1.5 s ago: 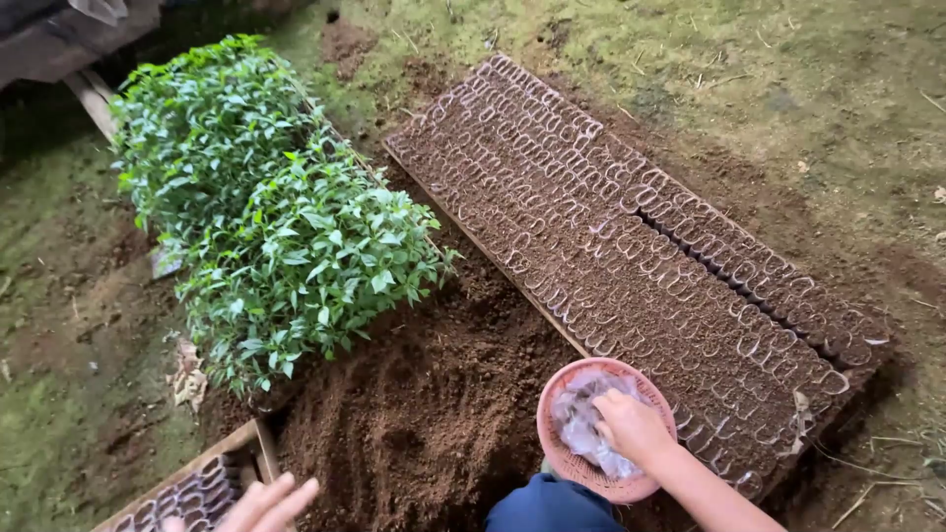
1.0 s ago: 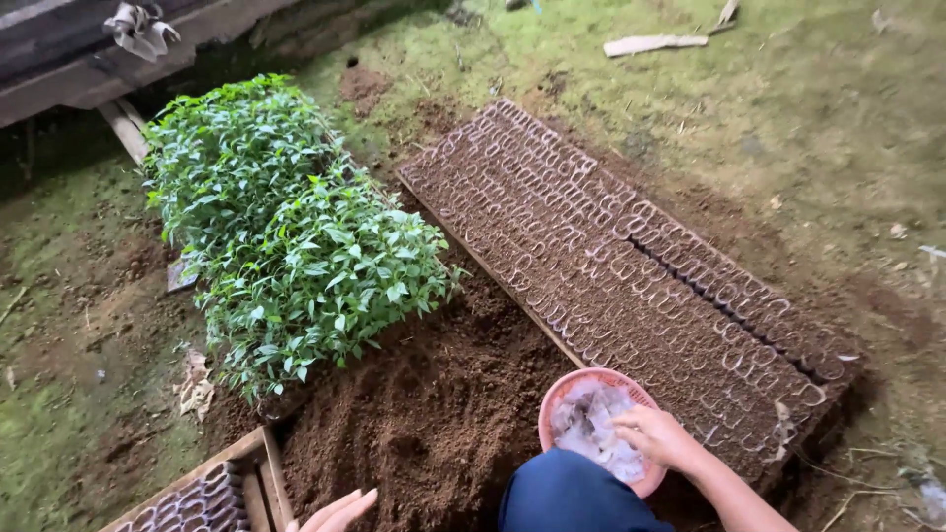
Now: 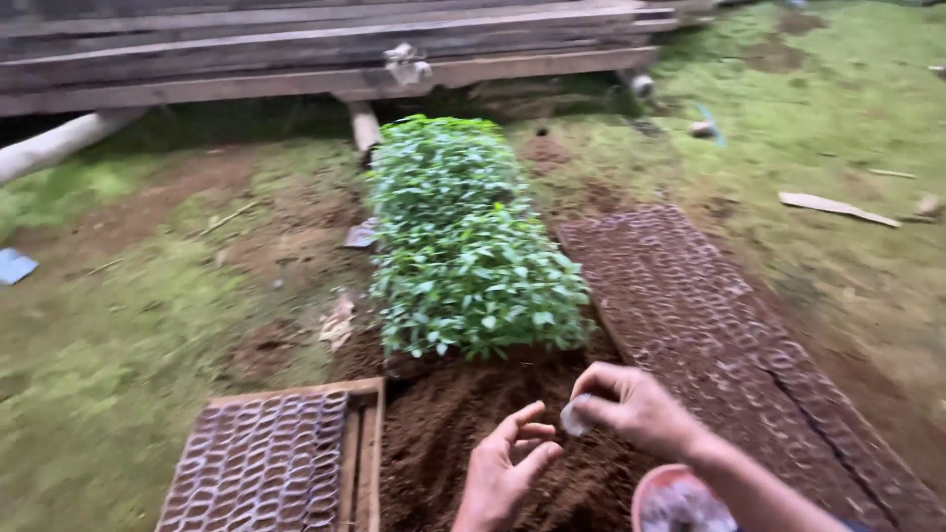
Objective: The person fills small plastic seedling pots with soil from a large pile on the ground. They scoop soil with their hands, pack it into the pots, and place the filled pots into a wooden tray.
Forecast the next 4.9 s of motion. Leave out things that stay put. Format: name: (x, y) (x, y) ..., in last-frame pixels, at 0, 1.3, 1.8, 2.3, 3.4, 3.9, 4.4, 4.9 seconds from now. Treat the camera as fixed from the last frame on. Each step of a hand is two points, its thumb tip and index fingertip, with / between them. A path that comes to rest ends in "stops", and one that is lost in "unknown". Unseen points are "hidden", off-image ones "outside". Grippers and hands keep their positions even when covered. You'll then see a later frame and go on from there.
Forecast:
small translucent plastic seedling pot: (575, 420) (535, 435) (534, 432) (525, 423) (535, 427) (541, 421) (536, 423) (532, 419)
left hand: (557, 449)/(545, 407) (529, 441)/(526, 443) (518, 425)/(517, 441) (513, 425)/(511, 435) (525, 437)/(521, 443) (541, 450)/(528, 421) (521, 425)/(520, 430) (527, 434)/(527, 445)
right hand: (574, 405)/(575, 408) (545, 444)/(535, 427) (549, 429)/(551, 432) (547, 449)/(526, 428) (549, 443)/(530, 427) (542, 431)/(541, 435) (546, 444)/(534, 434) (549, 436)/(547, 437)

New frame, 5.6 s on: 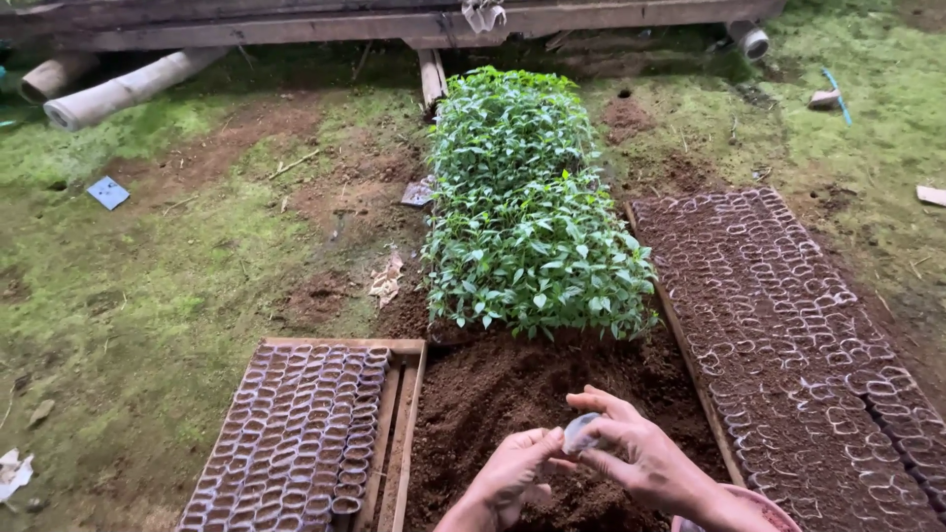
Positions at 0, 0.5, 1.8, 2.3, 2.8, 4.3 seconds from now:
small translucent plastic seedling pot: (581, 434) (581, 458) (583, 483) (548, 381) (468, 399) (452, 451)
left hand: (564, 427)/(569, 449) (570, 448)/(569, 461) (576, 489)/(569, 487) (515, 388)/(537, 387) (448, 409)/(463, 404) (452, 462)/(451, 462)
right hand: (581, 456)/(572, 457) (603, 456)/(594, 454) (610, 469)/(581, 472) (569, 381)/(540, 373) (530, 433)/(526, 405) (504, 404)/(503, 411)

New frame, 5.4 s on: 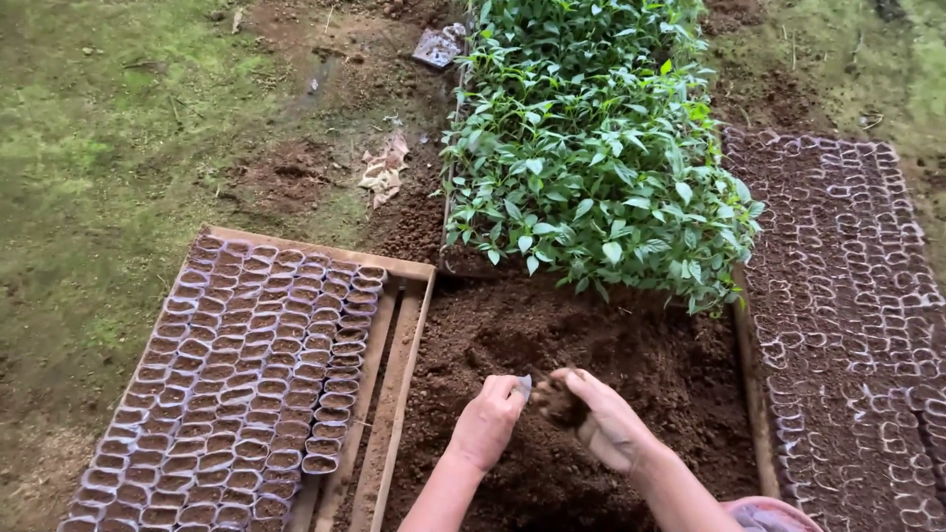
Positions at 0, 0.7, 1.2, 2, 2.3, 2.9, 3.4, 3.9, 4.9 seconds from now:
small translucent plastic seedling pot: (523, 389) (512, 389) (512, 390) (514, 408) (507, 408) (489, 411) (494, 422) (512, 422) (491, 414)
left hand: (517, 398)/(518, 397) (504, 403)/(510, 399) (505, 402)/(508, 407) (510, 416)/(514, 411) (505, 417)/(505, 405) (506, 422)/(506, 397) (510, 430)/(511, 404) (523, 435)/(524, 409) (505, 425)/(505, 397)
right hand: (566, 378)/(551, 380) (533, 412)/(523, 388) (552, 424)/(543, 418) (531, 409)/(507, 403) (524, 406)/(518, 406) (518, 383)/(500, 359) (552, 426)/(537, 417) (563, 366)/(550, 372) (537, 396)/(530, 387)

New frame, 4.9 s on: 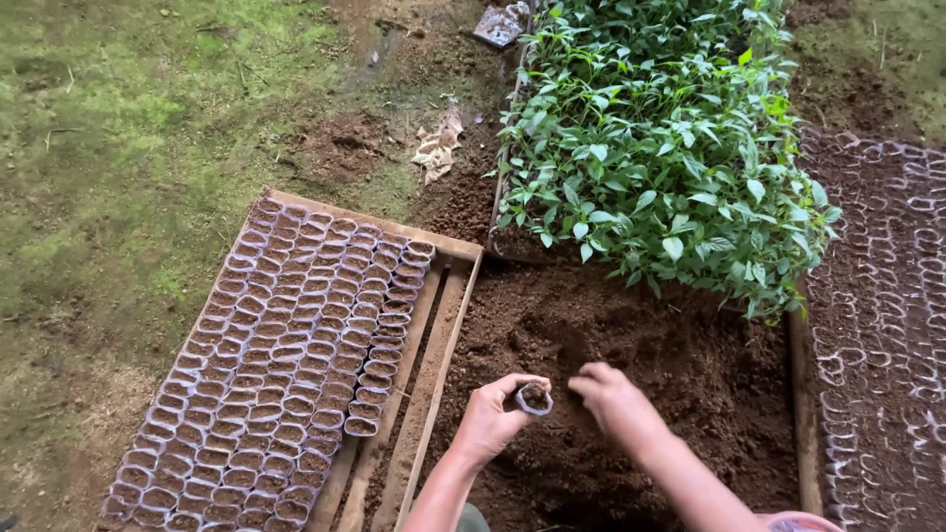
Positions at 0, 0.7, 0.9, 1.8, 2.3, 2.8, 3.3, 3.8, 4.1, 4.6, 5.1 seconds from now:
small translucent plastic seedling pot: (534, 399) (510, 400) (509, 400) (513, 399) (527, 403) (558, 407) (559, 409) (559, 416) (556, 413) (550, 420) (544, 409)
left hand: (547, 412)/(549, 384) (523, 410)/(526, 382) (522, 410)/(526, 382) (530, 409)/(530, 384) (537, 413)/(545, 387) (571, 422)/(573, 397) (564, 425)/(577, 392) (548, 389)/(585, 400) (545, 399)/(566, 384) (543, 409)/(555, 392) (541, 408)/(545, 388)
right hand: (578, 387)/(569, 378) (587, 400)/(594, 403) (588, 385)/(597, 394) (596, 338)/(577, 306) (600, 428)/(572, 416) (593, 381)/(572, 381) (567, 428)/(561, 414) (585, 414)/(564, 404) (590, 412)/(566, 395) (594, 423)/(556, 404) (592, 419)/(552, 398)

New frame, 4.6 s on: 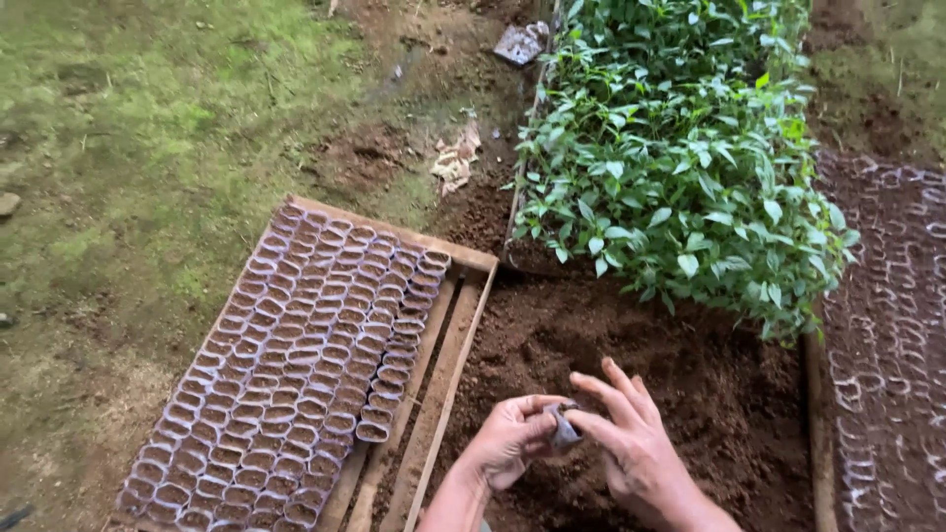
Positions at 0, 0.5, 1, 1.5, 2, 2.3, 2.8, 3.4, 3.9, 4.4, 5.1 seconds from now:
small translucent plastic seedling pot: (562, 427) (555, 416) (543, 393) (556, 403) (667, 365) (772, 452) (823, 505) (776, 453) (760, 438) (802, 449) (797, 469)
left hand: (555, 416)/(566, 400) (553, 415)/(557, 395) (541, 406)/(549, 371) (566, 431)/(577, 396) (694, 418)/(691, 376) (822, 512)/(806, 438) outside/(859, 518) (815, 488)/(817, 420) (772, 472)/(797, 438) (784, 487)/(845, 456) (830, 527)/(842, 473)
right hand: (606, 432)/(569, 411) (605, 427)/(565, 404) (608, 403)/(582, 368) (586, 462)/(585, 450) (713, 410)/(694, 416) (912, 346)/(878, 360) outside/(936, 437) (863, 476)/(815, 443) (869, 486)/(808, 450) (628, 452)/(625, 442) (736, 413)/(719, 416)

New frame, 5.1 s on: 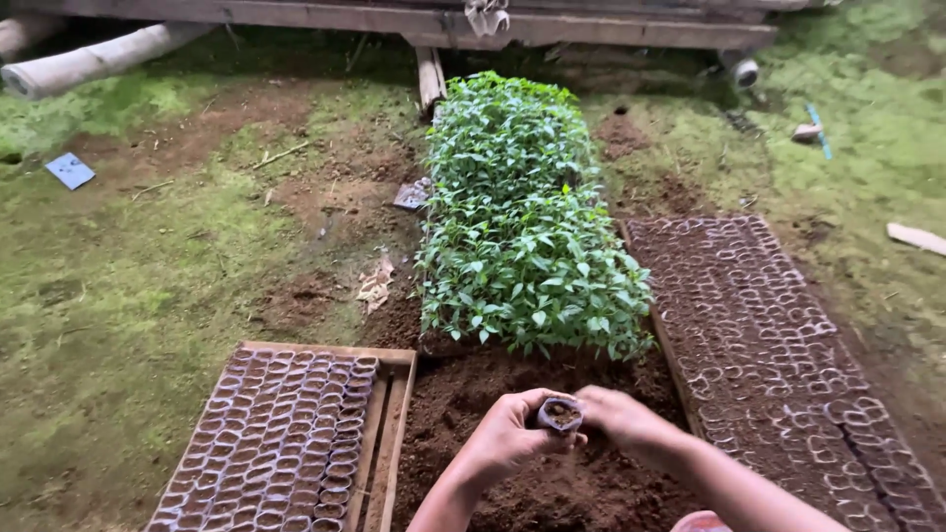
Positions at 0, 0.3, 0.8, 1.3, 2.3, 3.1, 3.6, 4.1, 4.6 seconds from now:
small translucent plastic seedling pot: (559, 415) (570, 428) (574, 435) (570, 436) (577, 451) (572, 437) (554, 427) (550, 406) (549, 409)
left hand: (579, 443)/(584, 411) (591, 449)/(594, 423) (593, 456)/(600, 430) (589, 460)/(595, 437) (590, 479)/(599, 454) (582, 466)/(593, 432) (578, 448)/(591, 428) (554, 427)/(570, 396) (562, 429)/(573, 402)
right hand: (572, 411)/(565, 418) (625, 350)/(609, 355) (612, 363)/(576, 388) (607, 431)/(561, 427) (596, 449)/(593, 437) (632, 438)/(574, 423) (624, 454)/(550, 420) (587, 463)/(579, 454) (564, 492)/(567, 494)

